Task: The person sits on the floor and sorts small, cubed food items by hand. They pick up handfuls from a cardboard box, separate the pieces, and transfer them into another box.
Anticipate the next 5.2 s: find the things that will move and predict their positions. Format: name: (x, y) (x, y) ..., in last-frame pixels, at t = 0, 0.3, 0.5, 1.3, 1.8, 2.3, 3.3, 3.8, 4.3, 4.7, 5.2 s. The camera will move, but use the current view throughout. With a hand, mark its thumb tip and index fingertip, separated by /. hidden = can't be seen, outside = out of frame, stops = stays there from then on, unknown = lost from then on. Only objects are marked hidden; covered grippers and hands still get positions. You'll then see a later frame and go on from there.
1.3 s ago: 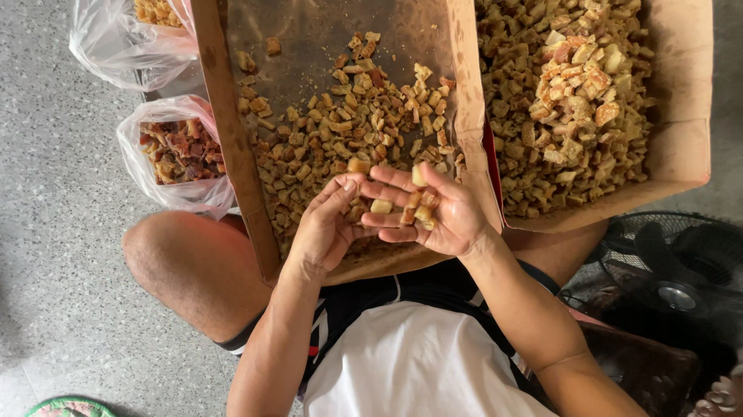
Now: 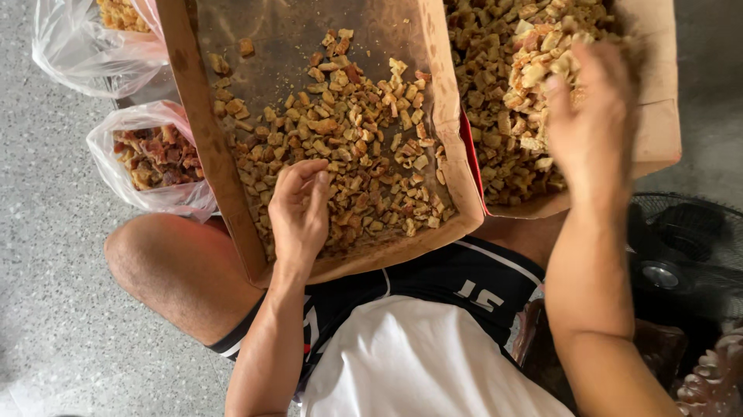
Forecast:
handful of golden food cubes: hidden hidden hidden hidden (358, 210) (368, 191) (367, 191) (368, 191) (363, 208) (330, 210) (323, 210)
left hand: (323, 175)/(324, 166) (339, 181)/(338, 171) (345, 183)/(344, 173) (320, 189)/(308, 171) (339, 211)/(333, 184) (351, 187)/(348, 184) (328, 200)/(346, 166) (319, 190)/(347, 164) (324, 183)/(355, 170) (308, 183)/(333, 183) (301, 176)/(318, 177)
right hand: (553, 77)/(577, 44) (412, 210)/(429, 167) (398, 205)/(392, 170) (378, 180)/(375, 133) (369, 240)/(367, 191) (391, 197)/(382, 177) (436, 154)/(383, 145) (436, 163)/(385, 146) (381, 220)/(349, 188) (366, 198)/(342, 187) (364, 190)/(368, 174)

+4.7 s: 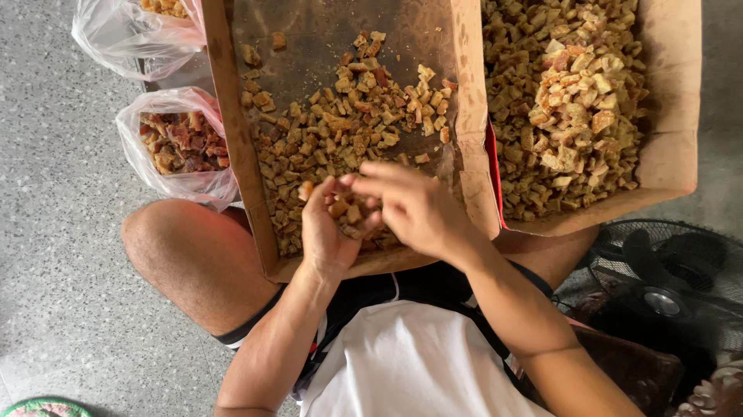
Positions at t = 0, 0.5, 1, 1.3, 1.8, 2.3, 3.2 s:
small bunch of golden food cubes: hidden hidden hidden hidden hidden (421, 159) (418, 189)
left hand: (326, 181)/(350, 182) (320, 173)/(336, 175) (330, 180)/(350, 171) (341, 180)/(359, 174) (331, 177)/(349, 169) (324, 174)/(343, 173) (319, 172)/(334, 167)
right hand: (382, 199)/(359, 186) (377, 193)/(382, 177) (392, 203)/(385, 193) (413, 112)/(406, 63) (406, 151)/(400, 135) (417, 174)/(415, 159) (432, 176)/(417, 174)

